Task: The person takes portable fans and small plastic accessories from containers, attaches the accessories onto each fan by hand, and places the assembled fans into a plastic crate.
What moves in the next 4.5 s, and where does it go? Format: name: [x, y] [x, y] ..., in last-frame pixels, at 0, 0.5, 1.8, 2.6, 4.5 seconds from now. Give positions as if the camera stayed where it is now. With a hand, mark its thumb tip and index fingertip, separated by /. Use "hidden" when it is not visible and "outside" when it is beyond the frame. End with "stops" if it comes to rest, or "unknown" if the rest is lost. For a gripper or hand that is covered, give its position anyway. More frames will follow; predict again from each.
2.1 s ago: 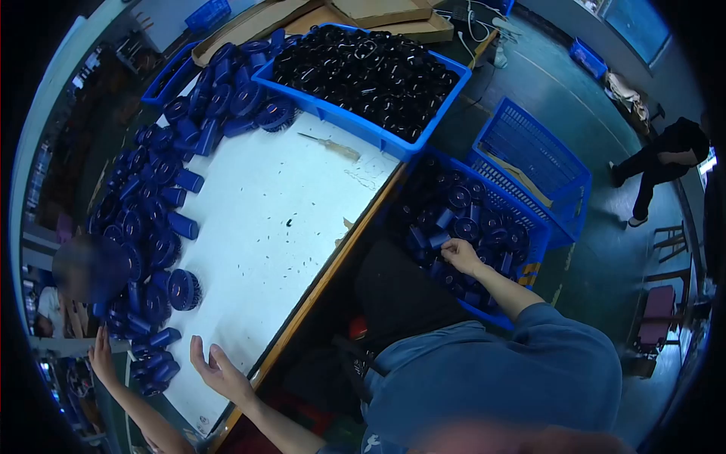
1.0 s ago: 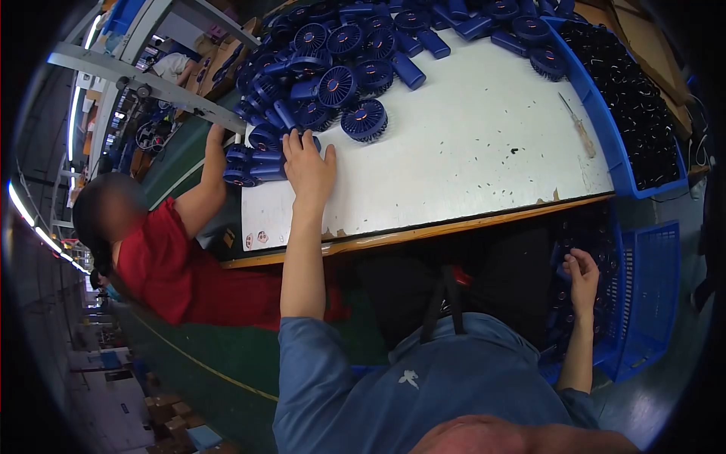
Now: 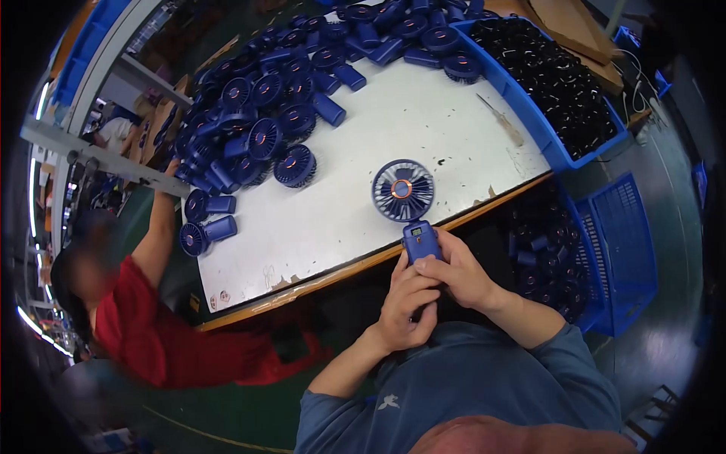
blue portable fan: [411, 211] [394, 266] [362, 239] [391, 247] [542, 277]
blue portable fan: [206, 235] [206, 235] [206, 235] [206, 235] [306, 272]
left hand: [430, 299]/[436, 289] [359, 233]/[384, 224] [408, 258]/[408, 243] [381, 257]/[430, 251] [284, 258]/[280, 237]
right hand: [421, 258]/[412, 242] [407, 306]/[417, 285] [512, 78]/[504, 69] [411, 265]/[395, 240] [546, 287]/[547, 286]

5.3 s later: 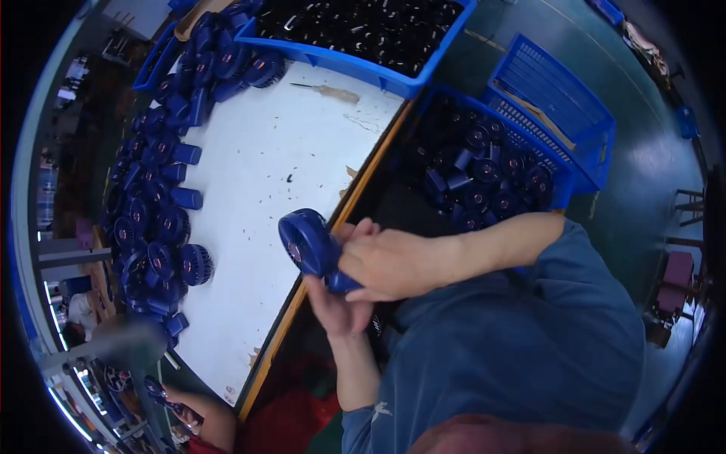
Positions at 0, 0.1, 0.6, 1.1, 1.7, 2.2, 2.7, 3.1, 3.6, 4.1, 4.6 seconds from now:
blue portable fan: [318, 252] [312, 256] [259, 296] [248, 304] [269, 306] [296, 281] [492, 179] [503, 206] [497, 231] stops
blue portable fan: [172, 327] [172, 327] [172, 327] [172, 327] [172, 327] [172, 327] [172, 327] [172, 326] [174, 338] [280, 325] [302, 286]
small black plastic clip: hidden hidden hidden [308, 281] [288, 302] hidden hidden hidden hidden hidden hidden
left hand: [310, 273]/[342, 229] [338, 279]/[347, 230] [321, 300]/[308, 266] [317, 286]/[297, 270] [284, 315]/[325, 279] [349, 287]/[321, 261] [188, 325]/[171, 320] [172, 317]/[169, 326] [175, 335]/[179, 338] [318, 329]/[308, 299] [269, 294]/[306, 259]
right hand: [359, 302]/[360, 271] [364, 273]/[358, 247] [359, 19]/[350, 16] [324, 280]/[312, 270] [309, 302]/[281, 292] [339, 303]/[310, 271] [488, 189]/[490, 186] [514, 228]/[516, 206] [502, 231]/[504, 219] [371, 324]/[353, 295] [358, 307]/[357, 284]

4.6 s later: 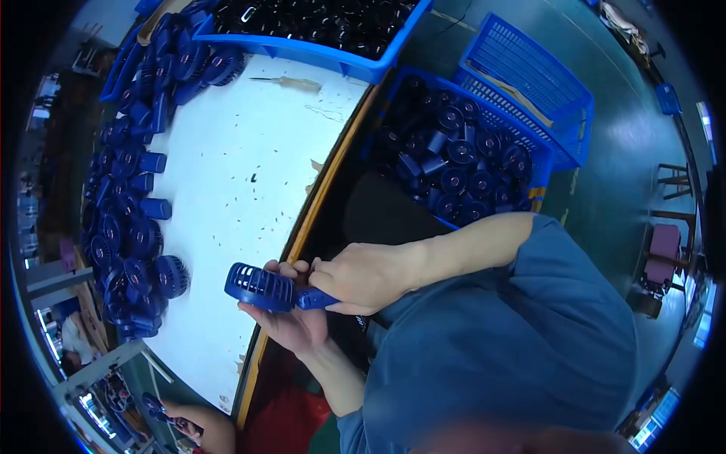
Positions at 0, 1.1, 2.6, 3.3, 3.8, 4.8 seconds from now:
blue portable fan: [276, 291] [307, 285] [333, 296] [368, 331] [289, 260] [248, 299]
left hand: [241, 304]/[274, 264] [316, 312]/[250, 264] [350, 310]/[291, 282] [365, 348]/[360, 315] [311, 299]/[314, 233] [307, 275]/[280, 258]
right hand: [335, 309]/[331, 284] [333, 302]/[345, 295] [367, 305]/[383, 295] [393, 337]/[391, 324] [334, 293]/[315, 266] [291, 179]/[282, 175]

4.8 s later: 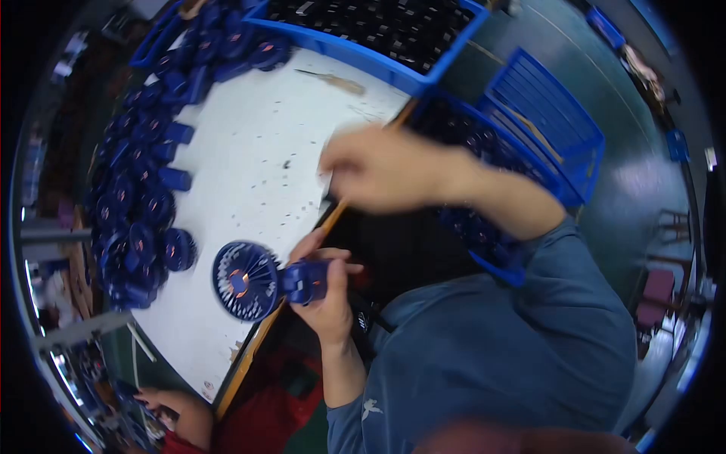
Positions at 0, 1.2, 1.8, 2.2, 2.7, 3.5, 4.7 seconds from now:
blue portable fan: [268, 280] [341, 239] [526, 183] [533, 197] hidden hidden hidden
blue portable fan: hidden hidden [156, 326] [156, 326] [156, 326] [157, 342] [266, 306]
left hand: [337, 262]/[312, 242] [326, 273]/[349, 239] [423, 257]/[402, 216] [333, 282]/[314, 257] [212, 316]/[184, 317] [167, 345]/[154, 347] [316, 329]/[299, 301]
right hand: [342, 166]/[331, 161] [370, 285]/[361, 264] [512, 197]/[510, 197] [531, 199]/[540, 204] [469, 201]/[467, 197] [393, 234]/[379, 217] [333, 40]/[327, 24]

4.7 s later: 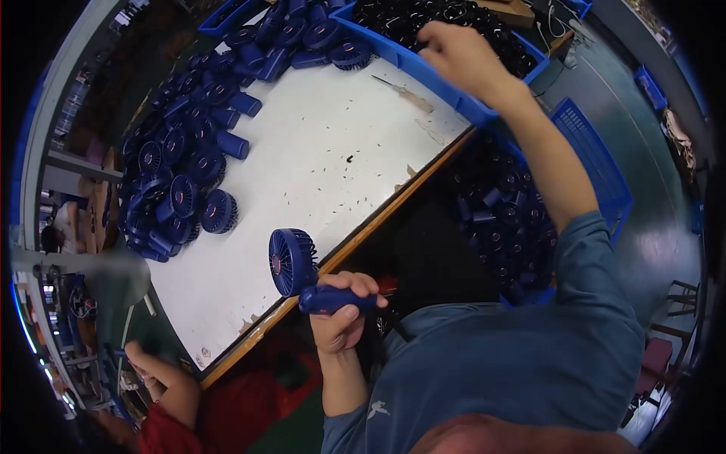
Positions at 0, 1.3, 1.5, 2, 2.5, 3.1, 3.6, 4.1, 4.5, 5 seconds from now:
blue portable fan: [312, 279] [292, 284] [294, 285] [296, 289] [318, 296] [352, 266] [412, 245] [475, 205] [496, 229] [508, 243]
blue portable fan: hidden hidden hidden hidden hidden hidden [145, 321] [145, 321] [145, 321] [188, 272]
small black plastic clip: hidden hidden hidden [342, 279] [320, 300] hidden hidden hidden hidden hidden
left hand: [356, 311]/[346, 281] [338, 300]/[332, 278] [340, 298]/[336, 276] [340, 290]/[328, 264] [342, 321]/[371, 292] [378, 299]/[333, 261] [389, 290]/[383, 259] [343, 303]/[331, 278] [225, 282]/[185, 286] [211, 265]/[174, 271]
right hand: [424, 58]/[420, 42] [458, 31]/[448, 23] [463, 34]/[450, 17] [363, 284]/[337, 268] [347, 298]/[319, 289] [364, 315]/[340, 275] [412, 269]/[378, 242] [470, 213]/[456, 203] [501, 219]/[498, 227] [502, 236]/[509, 247]

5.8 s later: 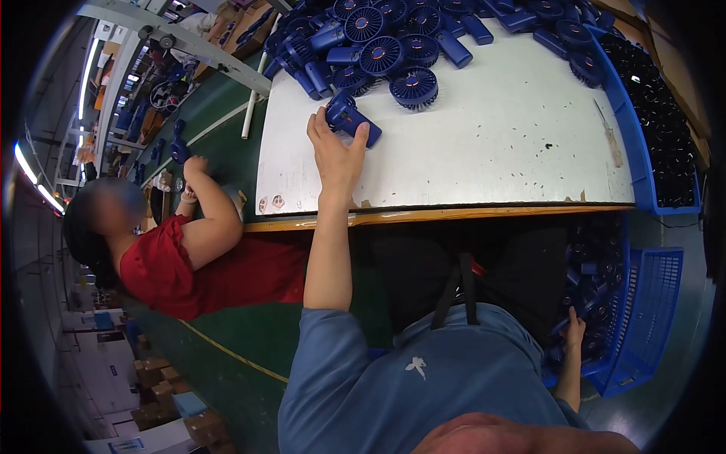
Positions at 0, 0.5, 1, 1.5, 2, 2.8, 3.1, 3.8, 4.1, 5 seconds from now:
blue portable fan: [571, 314] [569, 317] [569, 316] [568, 315] [568, 314] [569, 312] [568, 310] [581, 318] [587, 322] hidden
blue portable fan: [351, 119] [351, 118] [349, 125] [349, 125] [351, 123] [324, 133] [343, 147] [415, 190] [442, 186] [485, 196]
left hand: [365, 127]/[319, 110] [367, 126]/[317, 112] [366, 140]/[320, 121] [360, 137]/[317, 128] [365, 135]/[342, 133] [337, 143]/[332, 132] [368, 180]/[366, 148] [437, 223]/[436, 185] [456, 231]/[455, 195] [482, 239]/[485, 196]
right hand: [572, 306]/[570, 318] [568, 309]/[566, 320] [568, 308]/[564, 321] [567, 307]/[564, 321] [566, 306]/[562, 319] [565, 306]/[562, 318] [565, 305]/[562, 316] [571, 309]/[566, 316] [580, 319]/[575, 329] [612, 253]/[615, 248]

